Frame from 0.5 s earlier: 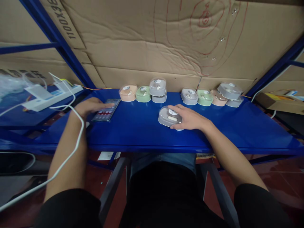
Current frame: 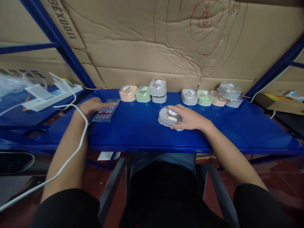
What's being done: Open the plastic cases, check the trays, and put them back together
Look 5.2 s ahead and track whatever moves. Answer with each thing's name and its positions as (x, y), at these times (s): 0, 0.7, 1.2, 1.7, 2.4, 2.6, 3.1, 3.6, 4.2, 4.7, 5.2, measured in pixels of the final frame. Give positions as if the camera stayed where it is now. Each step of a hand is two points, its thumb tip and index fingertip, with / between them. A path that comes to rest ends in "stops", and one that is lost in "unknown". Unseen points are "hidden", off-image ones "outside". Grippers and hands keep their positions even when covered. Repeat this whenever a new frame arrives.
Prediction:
gray plastic case body: (170, 119) (168, 120) (166, 122) (164, 120) (164, 119) (164, 116) (167, 124) stops
clear plastic lid with sticker: (171, 114) (169, 115) (173, 111) (182, 111) (185, 111) (185, 111) (185, 111) (183, 109) (168, 120) stops
cream plastic tray: hidden hidden (166, 121) (163, 120) (165, 120) (160, 125) (153, 110) (153, 110) (155, 111) stops
left hand: (119, 106)/(104, 109) (147, 106)/(144, 101) (164, 132)/(165, 105) (159, 131)/(161, 106) (160, 130)/(161, 103) (160, 130)/(161, 104) (154, 118)/(146, 104) (154, 119)/(146, 104) (155, 120)/(149, 105) stops
right hand: (170, 129)/(165, 107) (170, 131)/(163, 109) (173, 125)/(169, 103) (178, 122)/(179, 105) (160, 130)/(159, 111) (162, 125)/(162, 107) (165, 135)/(162, 112) (177, 115)/(183, 105) (162, 130)/(162, 110) (162, 132)/(162, 112) (166, 135)/(161, 114)

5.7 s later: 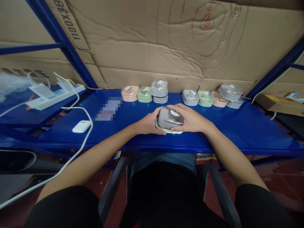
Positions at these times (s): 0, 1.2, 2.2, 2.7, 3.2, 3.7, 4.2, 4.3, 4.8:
gray plastic case body: (170, 120) (172, 118) (176, 101) (176, 97) stops
clear plastic lid with sticker: (172, 115) (172, 113) (176, 96) (177, 93) stops
gray plastic case body: (160, 89) (160, 89) (160, 89) (160, 89) (162, 89) (161, 88) (171, 118) (171, 117) (165, 117)
clear plastic lid with sticker: (160, 84) (160, 84) (160, 84) (160, 84) (162, 84) (161, 83) (171, 114) (172, 113) (184, 107)
left hand: (166, 135)/(167, 107) (161, 121)/(160, 105) (172, 118)/(171, 107) (174, 114)/(173, 105) (168, 93)/(157, 78) (164, 95)/(157, 79) (165, 128)/(173, 103) (166, 128)/(172, 103) (157, 126)/(165, 106)
right hand: (171, 130)/(166, 106) (168, 127)/(170, 109) (180, 106)/(182, 93) (180, 103)/(182, 95) (179, 104)/(182, 99) (180, 101)/(182, 96) (172, 128)/(165, 106) (171, 128)/(165, 106) (179, 114)/(184, 108)

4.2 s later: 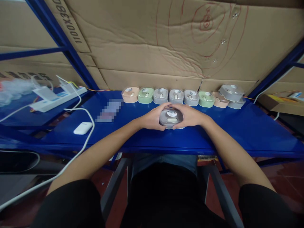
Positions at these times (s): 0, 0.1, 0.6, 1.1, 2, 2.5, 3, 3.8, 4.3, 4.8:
gray plastic case body: (171, 119) (170, 118) (165, 118) (167, 118) (171, 121) (172, 125) (172, 125) (170, 125) (168, 124) (168, 127)
clear plastic lid with sticker: (171, 115) (171, 114) (184, 108) (186, 109) (186, 110) (186, 110) (179, 111) (170, 119) stops
cream plastic tray: hidden hidden (165, 118) (167, 117) (158, 110) stops
left hand: (165, 129)/(173, 104) (166, 129)/(172, 104) (156, 127)/(164, 107) (161, 127)/(167, 102) (156, 121)/(158, 101) (154, 120)/(157, 104) (155, 120)/(157, 105) (156, 120)/(157, 107) (156, 120)/(157, 106) (156, 123)/(159, 104)
right hand: (172, 129)/(165, 107) (171, 129)/(165, 107) (179, 115)/(184, 109) (173, 116)/(173, 104) (171, 132)/(166, 111) (180, 113)/(184, 107) (174, 121)/(171, 103) (167, 132)/(164, 114) (166, 132)/(163, 115) (169, 137)/(161, 114)

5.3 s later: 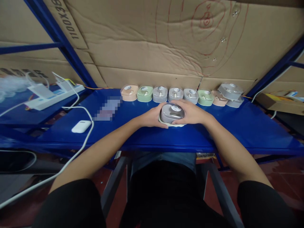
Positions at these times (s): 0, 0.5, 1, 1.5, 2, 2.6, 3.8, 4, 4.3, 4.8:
gray plastic case body: (176, 95) (176, 95) (176, 95) (176, 95) (176, 95) (176, 95) (176, 95) (177, 101) (179, 110) (169, 117)
clear plastic lid with sticker: (176, 91) (176, 91) (176, 91) (176, 91) (176, 91) (176, 91) (176, 91) (177, 96) (179, 103) (170, 112)
gray plastic case body: (172, 115) (168, 117) (168, 117) (166, 116) (173, 106) (212, 87) (213, 92) stops
clear plastic lid with sticker: (173, 110) (169, 112) (169, 112) (165, 111) (173, 100) (212, 82) (214, 86) stops
left hand: (168, 129)/(170, 103) (167, 129)/(169, 107) (167, 126)/(169, 109) (160, 124)/(165, 107) (158, 109)/(160, 103) (158, 114)/(160, 107) (161, 111)/(160, 106) (161, 111)/(159, 107) (162, 111)/(160, 106) (162, 127)/(166, 105)
right hand: (172, 124)/(167, 104) (168, 127)/(162, 105) (168, 129)/(164, 109) (169, 128)/(164, 105) (173, 115)/(171, 94) (206, 92)/(219, 83) (171, 109)/(173, 95) (172, 104)/(174, 99) (169, 106)/(177, 98) (168, 126)/(164, 105)

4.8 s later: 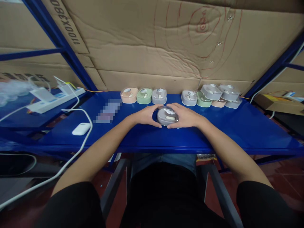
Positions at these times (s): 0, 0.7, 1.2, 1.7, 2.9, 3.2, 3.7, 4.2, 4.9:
gray plastic case body: (168, 118) (162, 117) (163, 117) (163, 117) (167, 125) (167, 125) (167, 125) (165, 125) (170, 115)
clear plastic lid with sticker: (169, 113) (180, 106) (182, 108) (182, 109) (182, 109) (181, 108) (170, 112) (165, 120) (171, 111)
cream plastic tray: hidden (162, 116) (163, 117) (164, 117) (159, 111) (160, 111) (159, 110) (159, 110) (156, 113)
left hand: (162, 128)/(166, 107) (155, 126)/(160, 109) (156, 126)/(161, 109) (157, 126)/(163, 107) (156, 118)/(158, 105) (156, 119)/(158, 103) (156, 119)/(159, 104) (156, 119)/(159, 104) (159, 123)/(162, 104)
right hand: (167, 127)/(163, 107) (172, 111)/(180, 105) (177, 111)/(182, 103) (160, 126)/(160, 110) (171, 110)/(171, 106) (175, 114)/(183, 104) (171, 121)/(167, 99) (166, 133)/(157, 111) (169, 126)/(166, 102)

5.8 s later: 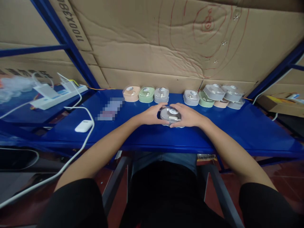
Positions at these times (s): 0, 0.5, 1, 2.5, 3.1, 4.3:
gray plastic case body: (170, 117) (171, 117) hidden (177, 98) stops
clear plastic lid with sticker: (171, 113) (171, 112) hidden (177, 93) stops
gray plastic case body: (161, 96) (161, 96) (161, 96) (162, 97) (164, 105) (164, 118)
clear plastic lid with sticker: (162, 91) (162, 91) (162, 91) (162, 92) (164, 100) (183, 108)
left hand: (168, 125)/(170, 106) (166, 123)/(168, 105) (170, 119)/(173, 112) (164, 108)/(164, 95) (163, 113)/(159, 100) (155, 125)/(162, 111)

